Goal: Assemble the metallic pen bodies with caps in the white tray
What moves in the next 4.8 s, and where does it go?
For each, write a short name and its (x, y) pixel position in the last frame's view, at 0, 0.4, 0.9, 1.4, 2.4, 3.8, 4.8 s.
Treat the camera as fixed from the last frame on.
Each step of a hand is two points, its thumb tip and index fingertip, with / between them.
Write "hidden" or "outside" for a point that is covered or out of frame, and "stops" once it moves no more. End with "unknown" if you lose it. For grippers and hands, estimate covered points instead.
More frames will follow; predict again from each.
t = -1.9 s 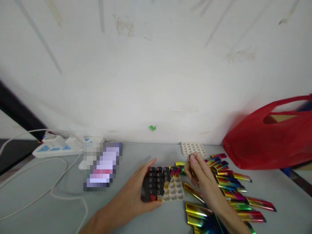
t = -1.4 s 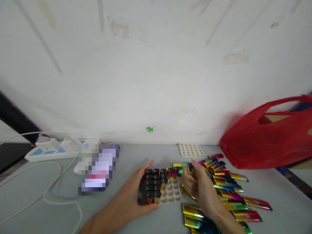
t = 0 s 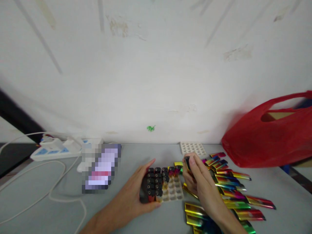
gold and silver metallic lighter: (186, 177) (180, 185) (169, 189) (165, 186) stops
blue and gold metallic lighter: hidden hidden hidden hidden (189, 164) (192, 173) (195, 178)

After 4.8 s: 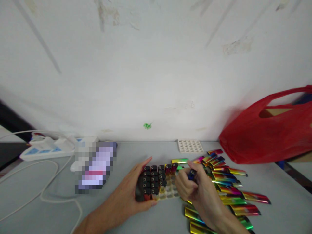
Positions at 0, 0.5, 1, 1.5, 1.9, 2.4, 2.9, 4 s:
blue and gold metallic lighter: (192, 175) (188, 172) (168, 189) (165, 192) (164, 193) stops
blue and gold metallic lighter: hidden hidden hidden hidden hidden hidden (210, 157) (189, 166)
right hand: (185, 160)/(195, 187) (188, 156)/(186, 183) (162, 192)/(161, 190) (161, 198)/(161, 192) (161, 198)/(160, 193) (195, 156)/(186, 160) (201, 160)/(204, 157) (186, 154)/(181, 169)

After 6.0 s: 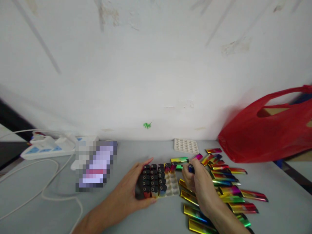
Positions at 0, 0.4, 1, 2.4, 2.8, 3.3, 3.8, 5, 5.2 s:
blue and gold metallic lighter: (191, 170) (188, 167) (168, 175) stops
magenta and gold metallic lighter: (214, 151) (214, 151) (214, 151) (214, 151) (208, 154) (205, 152) (202, 144) (194, 165) (195, 165)
right hand: (186, 157)/(194, 178) (187, 155)/(183, 168) (168, 177)/(164, 171) (205, 155)/(208, 149) (206, 155)/(207, 155) (208, 155)/(206, 153) (199, 147)/(200, 143) (187, 153)/(197, 175) (188, 156)/(197, 175)

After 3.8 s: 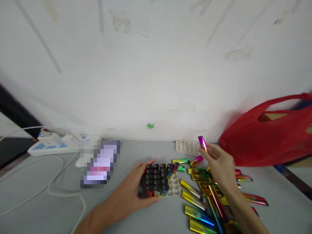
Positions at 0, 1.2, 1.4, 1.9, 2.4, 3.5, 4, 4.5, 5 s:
magenta and gold metallic lighter: (203, 146) (195, 166) (197, 166) (198, 165) (196, 164) (172, 180) (170, 178) stops
left hand: (154, 197)/(156, 161) (155, 198)/(156, 161) (154, 198)/(157, 161) (154, 198)/(157, 161) (155, 198)/(156, 161) (155, 198)/(156, 160) (160, 202)/(157, 155) (157, 199)/(155, 156) (155, 200)/(155, 157)
right hand: (201, 149)/(201, 145) (189, 154)/(198, 176) (190, 157)/(199, 176) (192, 153)/(201, 175) (192, 153)/(195, 173) (171, 181)/(170, 181) (195, 158)/(192, 156) (206, 162)/(196, 158) (199, 162)/(197, 160)

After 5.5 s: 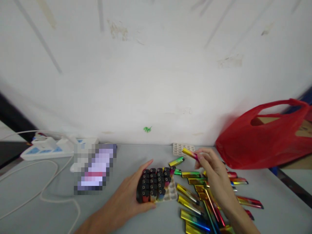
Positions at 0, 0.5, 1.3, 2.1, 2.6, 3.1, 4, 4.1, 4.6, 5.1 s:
pink and gold metallic lighter: (191, 154) (194, 170) (200, 173) (198, 173) (192, 179) (185, 178) (174, 177) (173, 177) stops
right hand: (198, 154)/(195, 152) (195, 157)/(192, 166) (194, 163)/(203, 184) (195, 160)/(201, 183) (185, 166)/(193, 189) unknown

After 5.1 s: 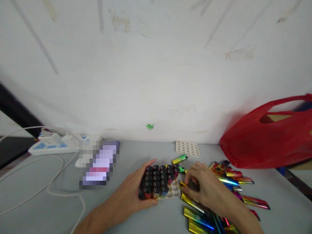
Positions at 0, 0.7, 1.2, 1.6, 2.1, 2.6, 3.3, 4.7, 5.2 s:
gold and silver metallic lighter: (190, 190) (208, 148) (194, 167) (203, 171) (200, 172) (198, 171) (199, 172) (177, 178) (176, 177)
right hand: (183, 188)/(188, 188) (211, 154)/(206, 148) (189, 168)/(187, 170) (199, 156)/(205, 182) (192, 164)/(201, 184) (194, 158)/(197, 182) (191, 164)/(199, 183) (179, 176)/(179, 177) (182, 196)/(188, 195)

